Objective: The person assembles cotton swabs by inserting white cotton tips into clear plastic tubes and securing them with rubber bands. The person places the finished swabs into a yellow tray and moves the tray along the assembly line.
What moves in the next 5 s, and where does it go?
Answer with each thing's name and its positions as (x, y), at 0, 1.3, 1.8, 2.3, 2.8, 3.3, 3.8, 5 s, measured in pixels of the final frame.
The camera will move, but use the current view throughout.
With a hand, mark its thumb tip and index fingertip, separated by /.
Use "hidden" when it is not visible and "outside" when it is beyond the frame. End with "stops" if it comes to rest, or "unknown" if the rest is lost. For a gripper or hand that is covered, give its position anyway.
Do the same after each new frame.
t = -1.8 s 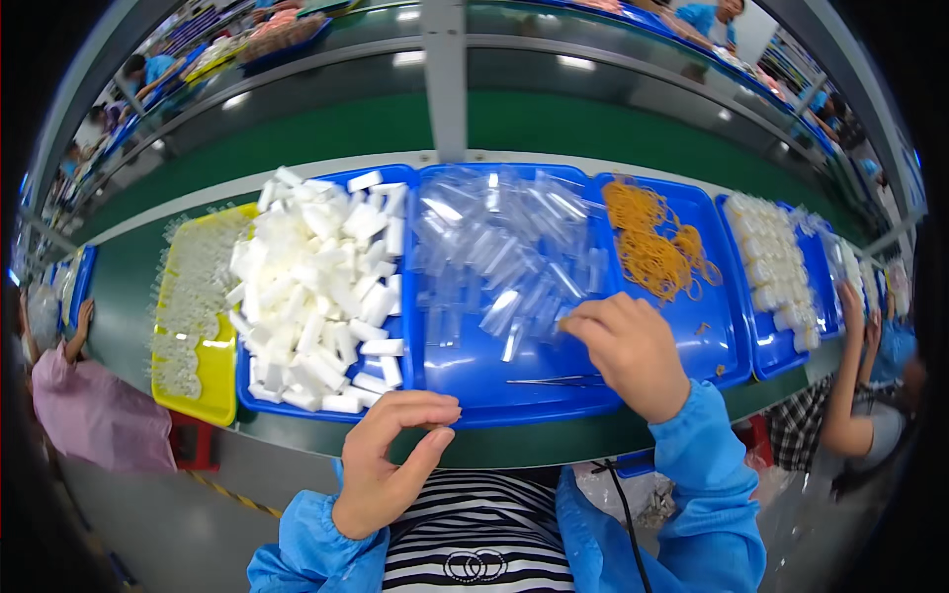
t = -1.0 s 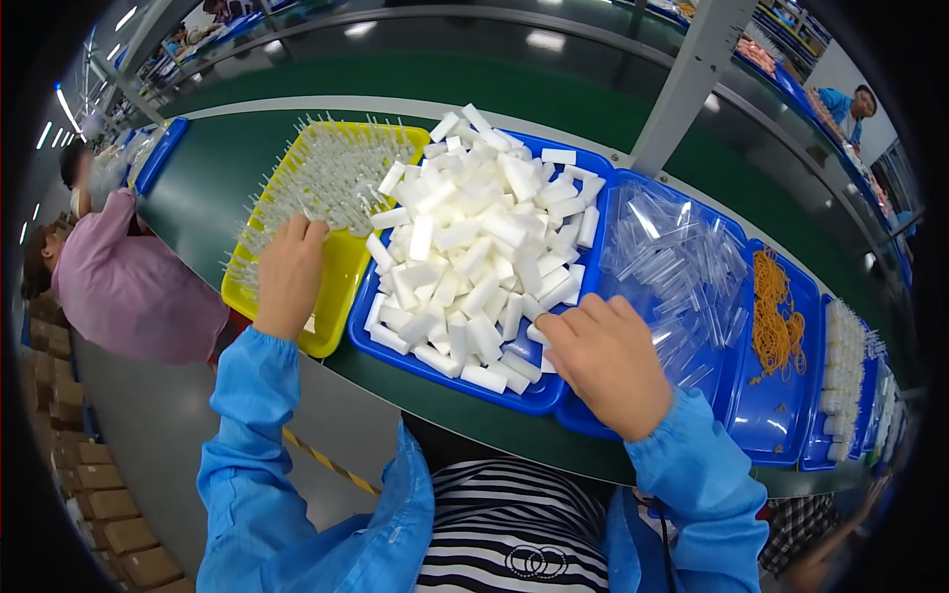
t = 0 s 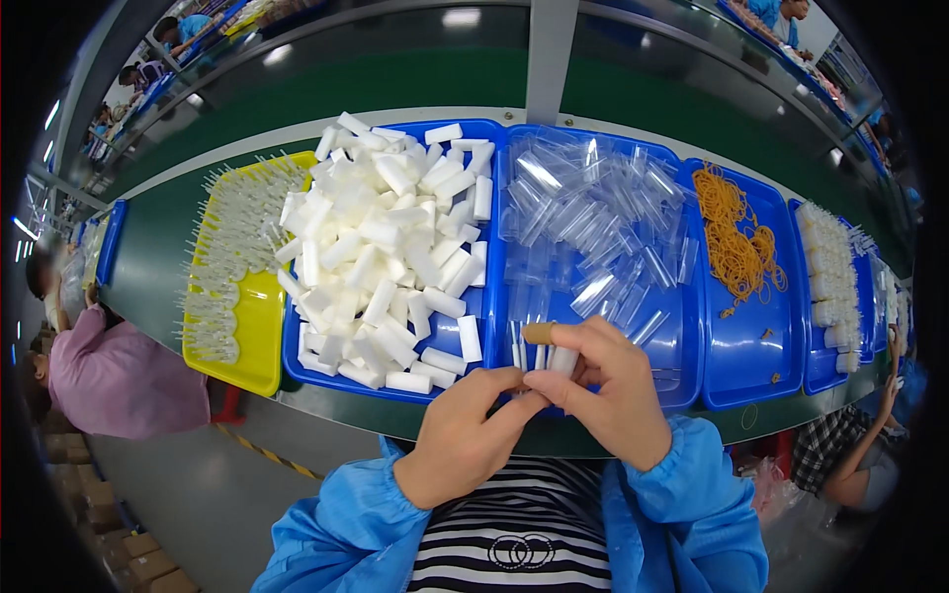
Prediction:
white pronged plastic holder: (531, 380) (423, 399) (462, 397) (508, 389) (527, 399) (501, 423) (428, 389) (440, 390)
white foam wedge: (564, 360) (432, 384) (476, 387) hidden hidden hidden hidden hidden
white foam wedge: (470, 338) hidden (485, 343) (525, 386) (546, 385) hidden hidden hidden
white foam wedge: (443, 302) (443, 302) (443, 302) (443, 302) (443, 302) (443, 302) (440, 325) hidden
left hand: (518, 409)/(545, 394) (433, 421)/(423, 421) (460, 435)/(472, 425) (495, 428)/(519, 413) (506, 439)/(535, 427) (487, 456)/(476, 439) (430, 429)/(438, 420) (444, 432)/(450, 422)
right hand: (542, 374)/(538, 330) (468, 348)/(461, 319) (484, 345)/(483, 300) (530, 407)/(524, 369) (564, 372)/(567, 356) (509, 418)/(508, 374) (466, 333)/(454, 309) (468, 321)/(442, 286)

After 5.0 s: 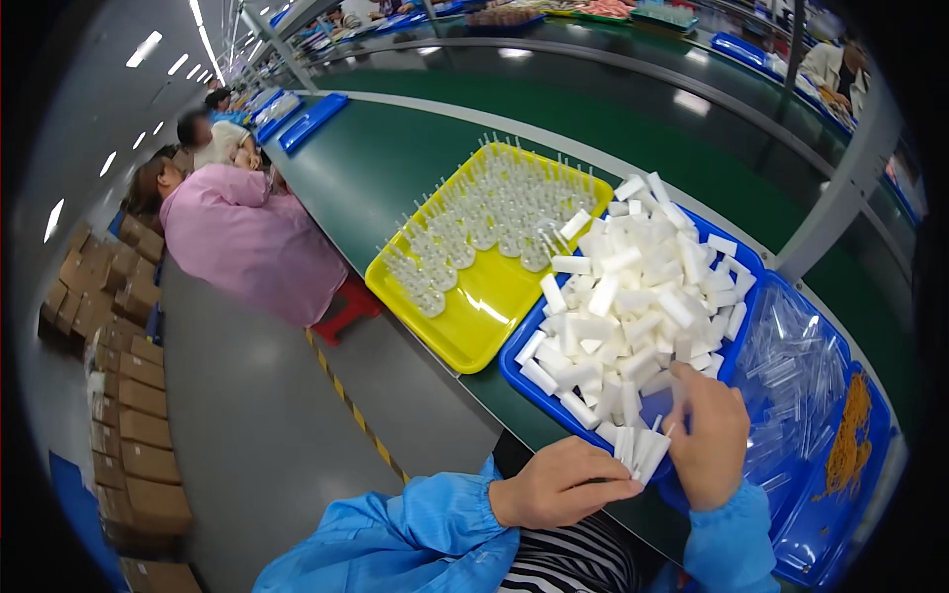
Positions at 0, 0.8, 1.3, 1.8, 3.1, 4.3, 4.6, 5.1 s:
white pronged plastic holder: (638, 454) (655, 481) (621, 466) (635, 485) (701, 490) (696, 490) (700, 485) (700, 498)
white foam wedge: hidden (673, 381) (683, 403) (693, 427) hidden hidden hidden hidden
clear plastic tube: hidden hidden hidden hidden hidden (739, 482) (729, 493) (712, 510)
left hand: (610, 488)/(635, 483) (626, 499)/(641, 489) (597, 497)/(620, 495) (603, 519)/(631, 521) (681, 509)/(704, 480) (674, 508)/(695, 486) (676, 507)/(702, 480) (663, 521)/(676, 491)
right hand: (682, 409)/(686, 372) (659, 494)/(677, 461) (663, 402)/(662, 388) (690, 424)/(699, 401) (759, 499)/(771, 479) (728, 493)/(750, 463) (717, 500)/(744, 476) (701, 518)/(726, 490)

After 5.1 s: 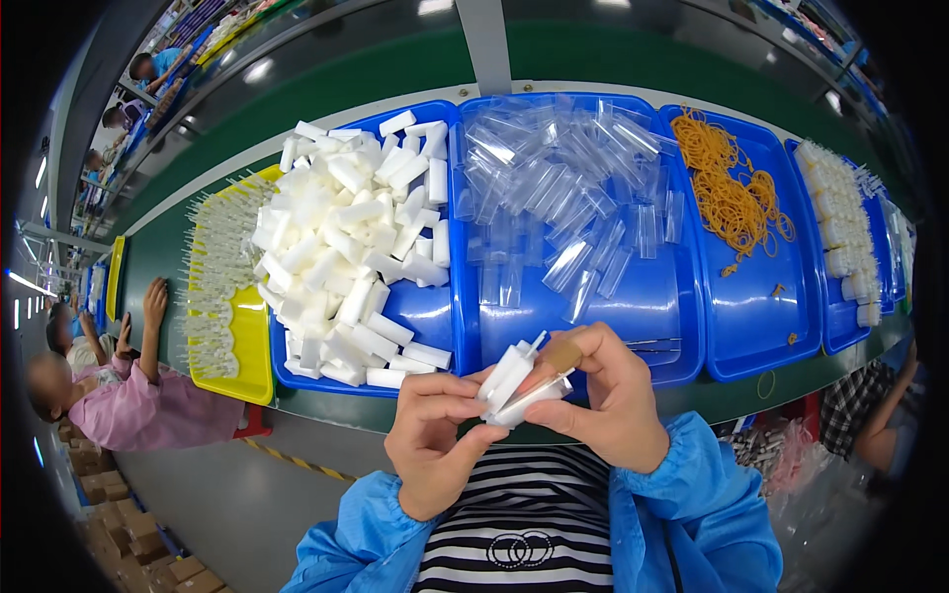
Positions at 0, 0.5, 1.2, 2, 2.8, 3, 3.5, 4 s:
clear plastic tube: hidden hidden (586, 331) (530, 385) hidden hidden hidden hidden
left hand: (504, 430)/(477, 399) (506, 427)/(506, 383) (507, 411)/(509, 371) (505, 400)/(503, 374) (493, 419)/(486, 389) (499, 432)/(485, 410) (517, 437)/(515, 383) (500, 413)/(501, 370)
right hand: (530, 412)/(545, 363) (557, 422)/(555, 373) (581, 338)/(589, 295) (534, 390)/(558, 365) (552, 378)/(584, 331) (528, 426)/(562, 373) (542, 438)/(563, 406) (606, 325)/(599, 303)

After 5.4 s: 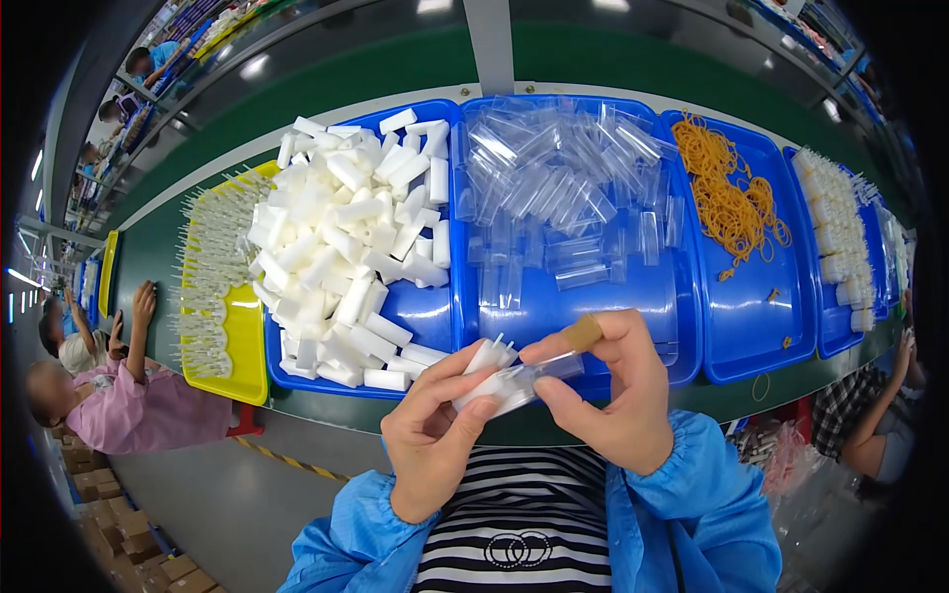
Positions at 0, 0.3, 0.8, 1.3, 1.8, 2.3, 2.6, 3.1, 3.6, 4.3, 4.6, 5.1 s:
white pronged plastic holder: (497, 380) (499, 388) (515, 381) (531, 402) (517, 389) (505, 381) (502, 376) (504, 390) (519, 380) (519, 406) (510, 385) (502, 377)
clear plastic tube: (549, 371) (545, 397) (541, 379) (550, 411) hidden hidden hidden hidden hidden hidden hidden hidden
clear plastic tube: hidden hidden hidden hidden hidden (579, 322) (550, 359) (550, 401) (547, 385) hidden hidden hidden
left hand: (492, 403)/(488, 369) (495, 406)/(495, 379) (504, 412)/(508, 369) (514, 449)/(493, 404) (500, 420)/(503, 379) (497, 408)/(496, 376) (497, 401)/(491, 368) (499, 405)/(500, 389) (509, 412)/(511, 373) (504, 440)/(503, 390) (493, 416)/(495, 376) (492, 402)/(489, 372)
right hand: (541, 384)/(570, 332) (539, 409)/(578, 368) (551, 384)/(561, 346) (556, 429)/(564, 371) (595, 313)/(587, 283) (579, 335)/(574, 272) (547, 371)/(569, 315) (536, 411)/(548, 380) (547, 386)/(555, 353) (545, 429)/(553, 397) (581, 296)/(571, 262) (563, 343)/(567, 272)

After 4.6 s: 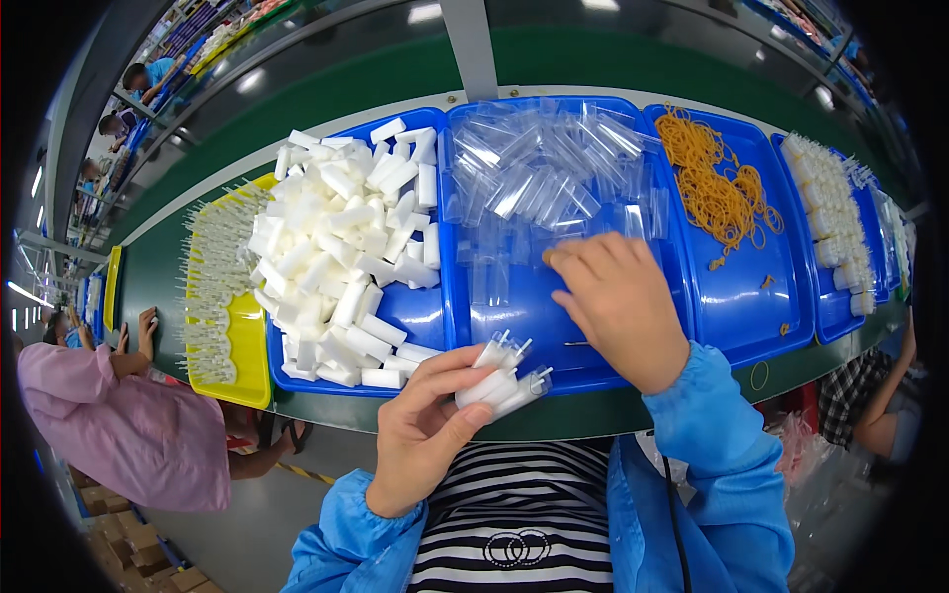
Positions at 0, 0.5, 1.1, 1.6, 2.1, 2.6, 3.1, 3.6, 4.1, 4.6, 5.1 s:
white pronged plastic holder: (501, 380) (493, 373) (488, 374) (492, 380) (493, 389) (491, 346) (526, 360) (548, 400) (539, 420) (512, 378) (489, 389)
clear plastic tube: hidden (553, 315) (541, 363) (545, 374) (545, 393) (511, 322) hidden hidden hidden hidden hidden
left hand: (486, 411)/(486, 371) (484, 397)/(480, 367) (486, 398)/(479, 366) (487, 400)/(483, 370) (496, 412)/(494, 386) (499, 401)/(479, 335) (508, 416)/(482, 330) (525, 391)/(545, 361) (564, 452)/(588, 390) (568, 424)/(544, 378) (555, 402)/(528, 389)
right hand: (568, 291)/(557, 258) (546, 334)/(549, 266) (530, 377)/(554, 333) (536, 384)/(564, 341) (531, 404)/(556, 368) (524, 382)/(543, 298) (524, 404)/(546, 328) (542, 434)/(549, 353) (549, 462)/(547, 384) (683, 218)/(681, 210) (731, 216)/(726, 220)

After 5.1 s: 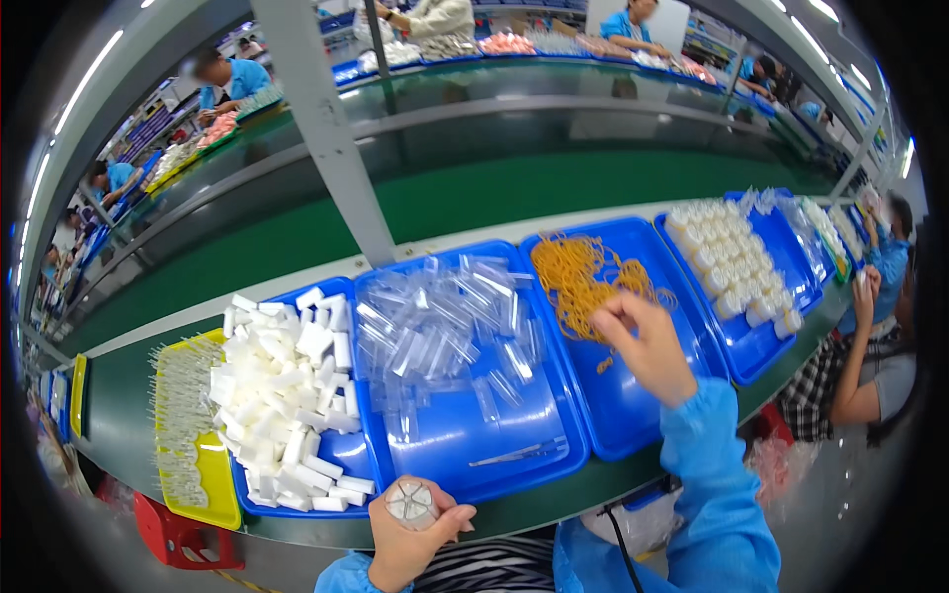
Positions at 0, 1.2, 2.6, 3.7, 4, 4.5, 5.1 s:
white pronged plastic holder: (411, 504) (363, 480) (459, 511) (470, 495) (456, 490) (476, 534) (448, 521)
orange rubber band: (598, 322) (381, 496) (457, 505) (473, 496) (461, 486) (475, 530) (446, 515)
left hand: (468, 509)/(444, 501) (406, 478)/(384, 459) (474, 556)/(431, 468) (476, 535)/(450, 477) (471, 524)/(433, 472) (480, 557)/(455, 496) (470, 561)/(419, 497)
right hand: (602, 324)/(600, 327) (652, 418)/(564, 451) (489, 537)/(456, 467) (485, 504)/(472, 451) (472, 496)/(465, 439) (488, 537)/(453, 466) (474, 549)/(453, 481)

